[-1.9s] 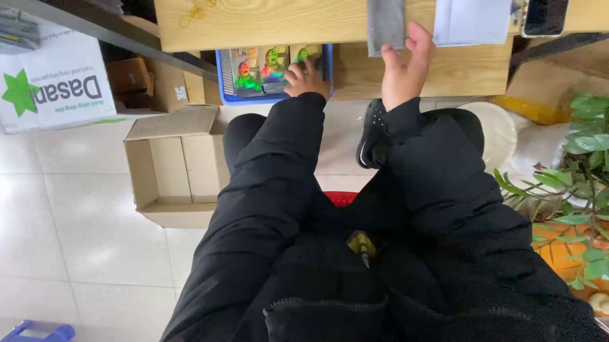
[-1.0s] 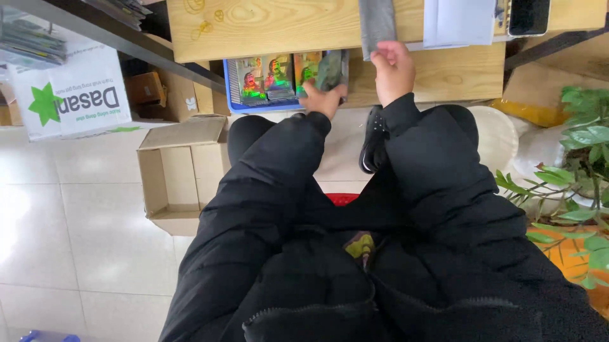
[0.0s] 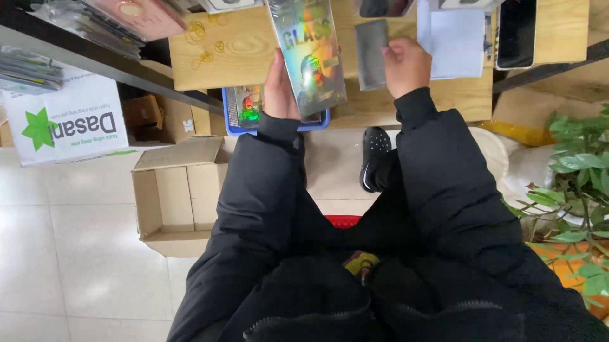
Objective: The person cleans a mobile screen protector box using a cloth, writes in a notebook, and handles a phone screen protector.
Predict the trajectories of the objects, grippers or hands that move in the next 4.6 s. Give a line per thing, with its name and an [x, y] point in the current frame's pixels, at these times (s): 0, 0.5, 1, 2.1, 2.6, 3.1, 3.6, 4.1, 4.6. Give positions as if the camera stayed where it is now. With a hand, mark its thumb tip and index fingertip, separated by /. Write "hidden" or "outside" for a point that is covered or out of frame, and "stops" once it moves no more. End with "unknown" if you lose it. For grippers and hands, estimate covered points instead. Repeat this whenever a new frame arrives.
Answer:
holographic screen protector box: [309, 49] [303, 65] [314, 64] [323, 59] [289, 62] [345, 96] [316, 67] [286, 63] [352, 73]
grey cleaning cloth: [372, 55] [375, 62] [371, 54] [319, 86] [308, 106] [358, 50] [316, 99] [301, 125] [347, 84]
left hand: [279, 52]/[303, 35] [265, 57]/[313, 38] [284, 47]/[325, 40] [296, 66]/[334, 58] [251, 49]/[277, 31] [331, 84]/[357, 67] [279, 65]/[335, 70] [246, 53]/[269, 31] [334, 103]/[348, 60]
right hand: [386, 46]/[388, 46] [373, 63]/[378, 61] [375, 56]/[378, 62] [313, 107]/[305, 86] [330, 108]/[318, 89] [360, 71]/[353, 52] [312, 122]/[301, 113] [322, 133]/[306, 123] [370, 107]/[356, 90]

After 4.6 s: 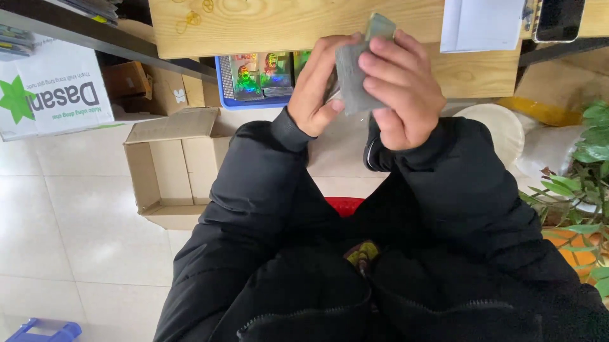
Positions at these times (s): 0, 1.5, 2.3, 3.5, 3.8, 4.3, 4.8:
holographic screen protector box: [362, 62] [341, 88] [283, 59] [283, 57] [320, 63] [320, 52] [289, 58]
grey cleaning cloth: [356, 78] [351, 42] [305, 120] [299, 121] [376, 43] [311, 78] [295, 112]
left hand: [339, 102]/[357, 43] [322, 71]/[348, 54] [232, 36]/[291, 12] [232, 35]/[285, 14] [317, 53]/[294, 7] [290, 47]/[298, 10] [271, 30]/[268, 6]
right hand: [382, 108]/[366, 84] [354, 79]/[342, 52] [302, 143]/[288, 146] [313, 134]/[297, 126] [389, 59]/[384, 40] [325, 104]/[309, 84] [307, 122]/[294, 118]

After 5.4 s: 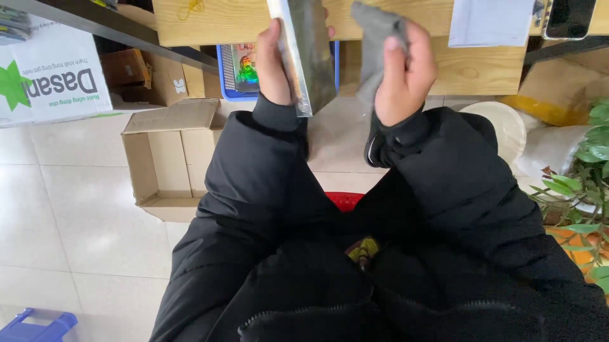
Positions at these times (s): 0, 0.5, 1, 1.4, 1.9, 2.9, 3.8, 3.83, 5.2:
holographic screen protector box: [306, 49] [339, 82] [300, 49] [296, 45] [344, 82] [312, 53] [278, 42] [278, 42] [303, 12]
grey cleaning cloth: [378, 48] [354, 33] [315, 94] [350, 81] [368, 41] [384, 54] [332, 68] [333, 68] [364, 36]
left hand: [273, 23]/[313, 5] [317, 43]/[357, 32] [246, 11]/outside [248, 9]/outside [320, 35]/[359, 23] [268, 12]/outside [227, 14]/outside [226, 14]/outside [293, 24]/[293, 12]
right hand: [395, 40]/[395, 21] [343, 59]/[333, 36] [301, 113]/[289, 111] [369, 74]/[359, 54] [377, 65]/[370, 40] [402, 50]/[399, 24] [345, 86]/[334, 70] [348, 83]/[337, 67] [370, 48]/[378, 19]

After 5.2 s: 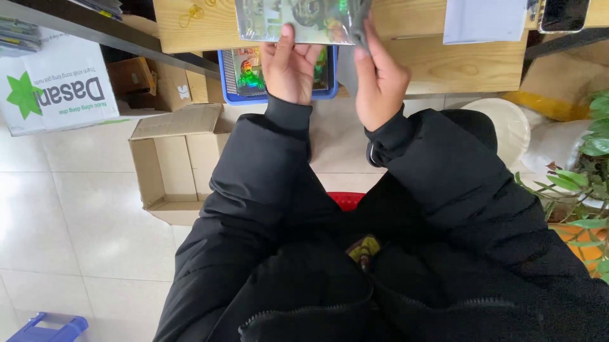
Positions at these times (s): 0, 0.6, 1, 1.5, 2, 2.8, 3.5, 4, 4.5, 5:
holographic screen protector box: [297, 17] [308, 45] [310, 50] [324, 52] [351, 77] [330, 56] [348, 70] [356, 80] [315, 52] [329, 58]
grey cleaning cloth: [356, 38] [358, 58] [324, 73] [329, 74] [398, 13] [327, 81] [396, 40] [369, 31] [344, 57] [331, 60]
left hand: [287, 30]/[287, 18] [286, 43]/[287, 13] [280, 27]/[323, 16] [281, 41]/[342, 43] [327, 51]/[368, 56] [297, 35]/[344, 28] [344, 85]/[351, 21] [352, 110]/[357, 44] [274, 29]/[304, 18] [297, 35]/[336, 22]
right hand: [361, 50]/[368, 22] [366, 61]/[360, 33] [322, 90]/[315, 73] [314, 89]/[301, 86] [405, 19]/[401, 1] [319, 84]/[311, 79] [420, 16]/outside [390, 50]/[371, 28] [365, 73]/[353, 52] [322, 79]/[310, 62]

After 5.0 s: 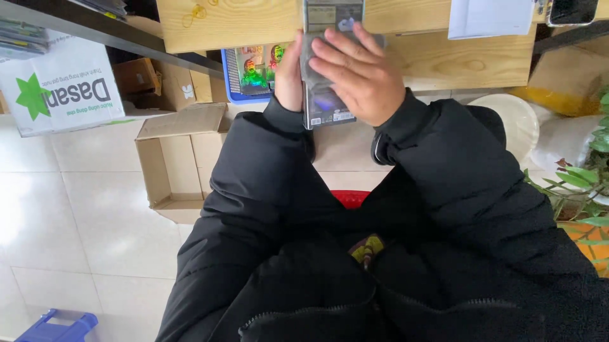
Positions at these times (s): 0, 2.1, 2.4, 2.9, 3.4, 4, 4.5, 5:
holographic screen protector box: [331, 55] [295, 11] [295, 11] [295, 11] [295, 11] [295, 11] hidden hidden
grey cleaning cloth: [333, 57] [418, 4] [418, 4] [418, 4] [418, 4] [418, 4] hidden hidden
white lined notebook: [490, 18] [490, 18] [490, 18] [490, 18] [529, 56] [337, 336] [385, 311] outside
clear ballpoint pen: [540, 6] hidden hidden outside [508, 78] [430, 208] [486, 252] [457, 225]
left hand: [298, 32]/[337, 18] [383, 61]/[381, 35] [394, 99]/[399, 75] [409, 100]/[414, 79] [399, 127]/[401, 105] [351, 187]/[341, 152] [388, 194]/[381, 166] [391, 209]/[390, 168]
right hand: [324, 76]/[311, 59] outside outside [547, 8]/outside [519, 37]/[504, 46] [393, 195]/[401, 173] [481, 228]/[455, 227] [438, 194]/[458, 178]

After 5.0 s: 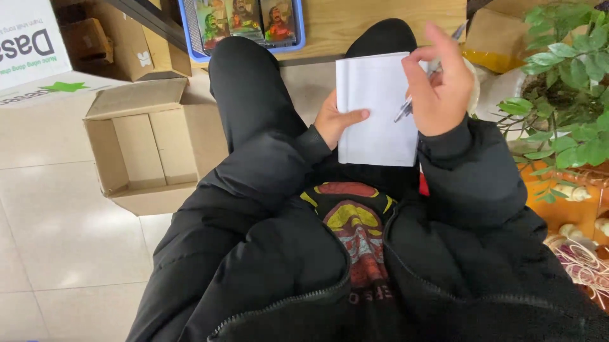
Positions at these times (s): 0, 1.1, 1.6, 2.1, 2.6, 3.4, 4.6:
white lined notebook: [377, 110] [374, 110] [373, 94] [371, 97] stops
clear ballpoint pen: [430, 74] [421, 70] [413, 78] [407, 79] [405, 80] [405, 80] [415, 79]
left hand: [367, 112]/[362, 80] [364, 106]/[355, 78] [367, 104]/[356, 54] [365, 109]/[359, 65] stops
right hand: [410, 59]/[426, 29] [386, 67]/[388, 67] [381, 66]/[386, 73] [379, 66]/[383, 74] [378, 67]/[383, 75] [380, 68]/[387, 77] [388, 66]/[390, 75]

